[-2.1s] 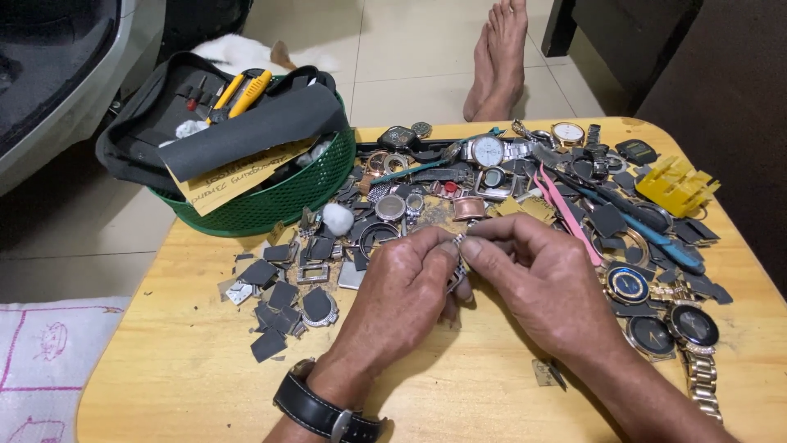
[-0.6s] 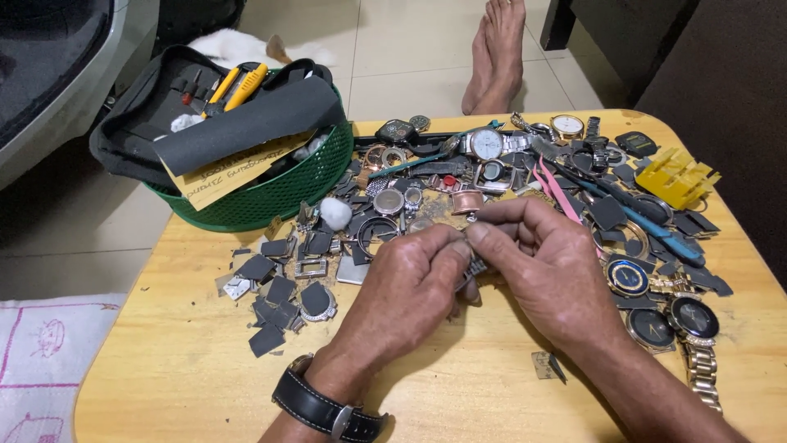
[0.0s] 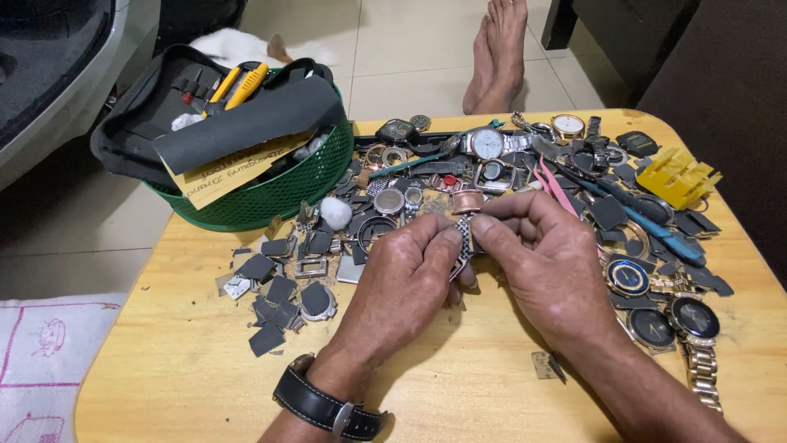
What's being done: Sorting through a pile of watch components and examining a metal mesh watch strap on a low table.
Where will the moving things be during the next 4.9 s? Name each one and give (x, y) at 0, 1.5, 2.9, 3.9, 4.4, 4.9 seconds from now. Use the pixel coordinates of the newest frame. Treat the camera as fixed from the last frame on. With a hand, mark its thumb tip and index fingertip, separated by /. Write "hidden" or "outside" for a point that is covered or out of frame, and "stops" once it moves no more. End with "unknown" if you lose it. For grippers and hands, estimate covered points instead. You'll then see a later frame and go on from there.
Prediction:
silver watch case with metal mesh strap: (464, 246) (476, 274) (462, 248) stops
small folded piece of dark sandpaper: hidden (483, 226) hidden (487, 221) (484, 258) (482, 222)
left hand: (455, 238)/(470, 259) (469, 272)/(482, 274) (465, 252)/(469, 250) (472, 261)/(478, 254) (465, 256)/(471, 247) (471, 259)/(478, 252)
right hand: (481, 232)/(480, 217) (496, 229)/(493, 212) (492, 230)/(498, 206) (490, 243)/(490, 208) stops

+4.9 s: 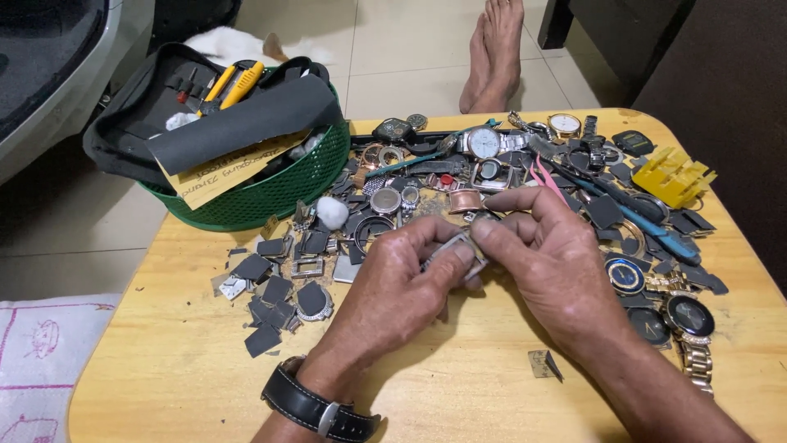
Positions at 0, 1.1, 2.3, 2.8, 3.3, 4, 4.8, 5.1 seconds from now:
silver watch case with metal mesh strap: (461, 253) (464, 247) (474, 261) (473, 258) (476, 256) (468, 239) (475, 265) (477, 258)
small folded piece of dark sandpaper: (481, 221) hidden (479, 235) (479, 228) (481, 224) (494, 209) (484, 219) (480, 224)
left hand: (470, 258)/(476, 252) (465, 252)/(471, 249) (472, 261)/(473, 265) (471, 258)/(474, 262) (471, 257)/(476, 262) (463, 242)/(467, 253) (470, 261)/(467, 272) (472, 259)/(473, 265)
right hand: (486, 233)/(485, 206) (484, 237)/(489, 202) (487, 229)/(488, 206) (488, 222)/(495, 200) (489, 218)/(492, 201) (491, 232)/(500, 197) (476, 227)/(488, 199) (488, 222)/(495, 200)

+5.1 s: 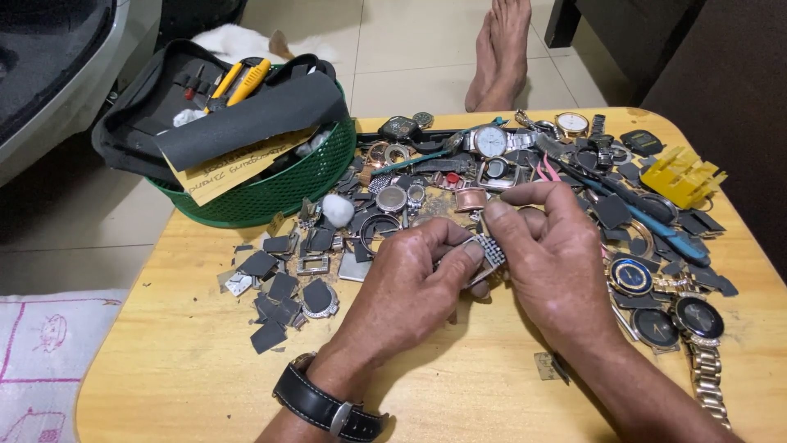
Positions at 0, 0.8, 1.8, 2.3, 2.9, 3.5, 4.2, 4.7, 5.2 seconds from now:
silver watch case with metal mesh strap: (482, 256) (475, 248) (472, 243) (472, 252) (472, 256) (477, 261) (472, 260) (471, 260) (479, 259)
small folded piece of dark sandpaper: (484, 221) (481, 230) (486, 233) (476, 229) (475, 236) (478, 230) (478, 240) (477, 229) (477, 226)
left hand: (476, 257)/(478, 263) (470, 243)/(476, 254) (465, 240)/(471, 252) (465, 242)/(476, 246) (466, 244)/(480, 249) (472, 255)/(468, 267) (471, 252)/(467, 263) (468, 249)/(467, 258) (471, 252)/(474, 264)
right hand: (493, 220)/(500, 197) (491, 222)/(501, 193) (493, 229)/(480, 205) (496, 223)/(496, 202) (490, 236)/(479, 195) (491, 234)/(479, 222) (494, 247)/(480, 221) (494, 241)/(490, 223) (495, 228)/(495, 217)

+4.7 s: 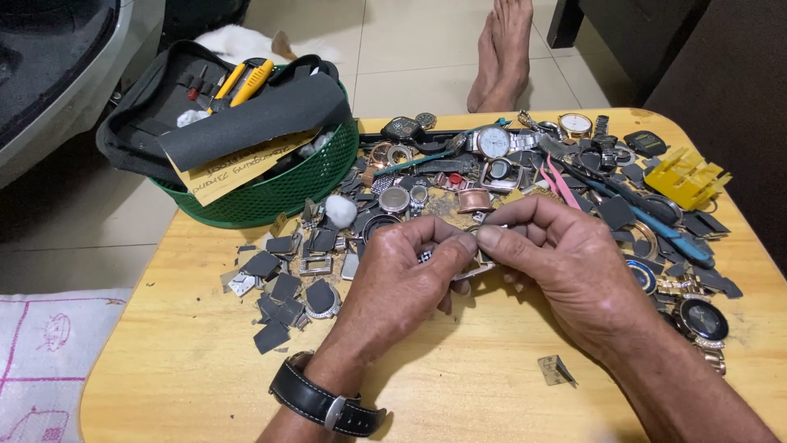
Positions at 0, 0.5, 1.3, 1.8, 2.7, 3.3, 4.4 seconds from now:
silver watch case with metal mesh strap: (473, 261) (481, 260) (485, 257) (477, 253) (481, 257) (479, 241) (480, 257)
small folded piece of dark sandpaper: (480, 230) (480, 227) (483, 225) (491, 222) (492, 224) (485, 258) (493, 219)
right hand: (497, 242)/(493, 225) (497, 230)/(498, 218) (503, 220)/(496, 212) (495, 244)/(488, 206) (502, 239)/(499, 204) (494, 249)/(492, 208) (498, 236)/(503, 204)

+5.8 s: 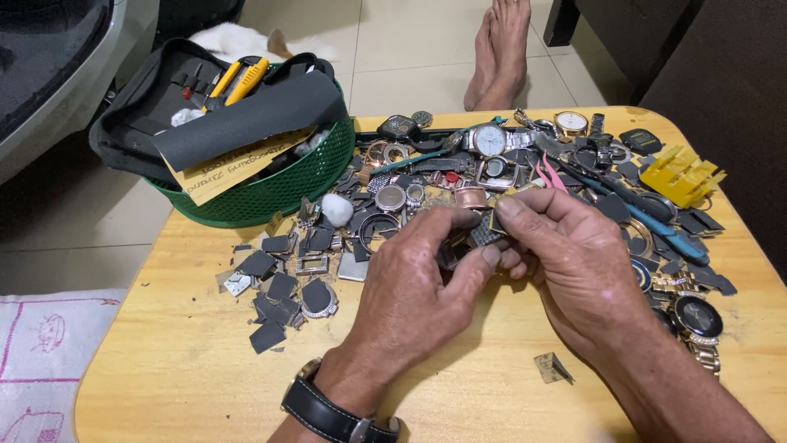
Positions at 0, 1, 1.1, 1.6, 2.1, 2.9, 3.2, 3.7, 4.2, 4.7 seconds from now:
silver watch case with metal mesh strap: (476, 240) (467, 245) (466, 245) (470, 243) (471, 263) (478, 252) (475, 255) (476, 267) (480, 266) (482, 263)
small folded piece of dark sandpaper: (497, 221) (474, 250) (474, 246) (481, 249) (486, 223) (486, 230) (487, 225) (480, 240) (488, 225) (479, 231)
left hand: (485, 257)/(482, 226) (453, 239)/(470, 244) (455, 236)/(471, 238) (458, 240)/(475, 242) (462, 248)/(484, 241) (455, 238)/(464, 260) (457, 239)/(464, 259) (464, 240)/(466, 271) (463, 243)/(461, 281) (463, 242)/(459, 282)
right hand: (513, 214)/(503, 207) (490, 248)/(482, 213) (490, 246)/(484, 224) (492, 246)/(481, 210) (487, 245)/(484, 215) (503, 227)/(488, 216) (497, 243)/(484, 211) (494, 250)/(484, 229) (495, 243)/(484, 208) (493, 236)/(486, 220)

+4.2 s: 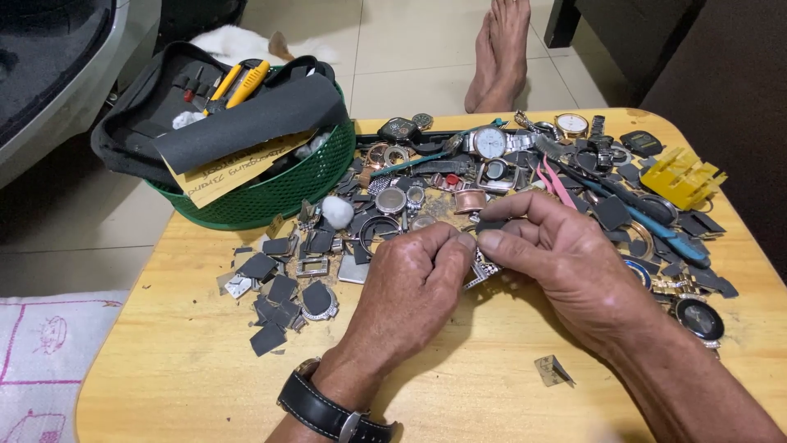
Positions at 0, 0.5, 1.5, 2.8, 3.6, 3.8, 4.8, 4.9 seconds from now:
silver watch case with metal mesh strap: (480, 267) (482, 264) (478, 246) (478, 261) (478, 260) (480, 259) (476, 254) (477, 249)
small folded piece of dark sandpaper: (488, 226) (479, 233) (489, 267) (486, 223) (485, 220) (477, 228) (487, 224) (490, 261)
right hand: (495, 245)/(483, 209) (493, 237)/(485, 221) (492, 251)/(478, 209) (491, 240)/(477, 205) (493, 237)/(476, 202) (494, 226)/(488, 216) (493, 241)/(483, 202) (494, 245)/(481, 203)

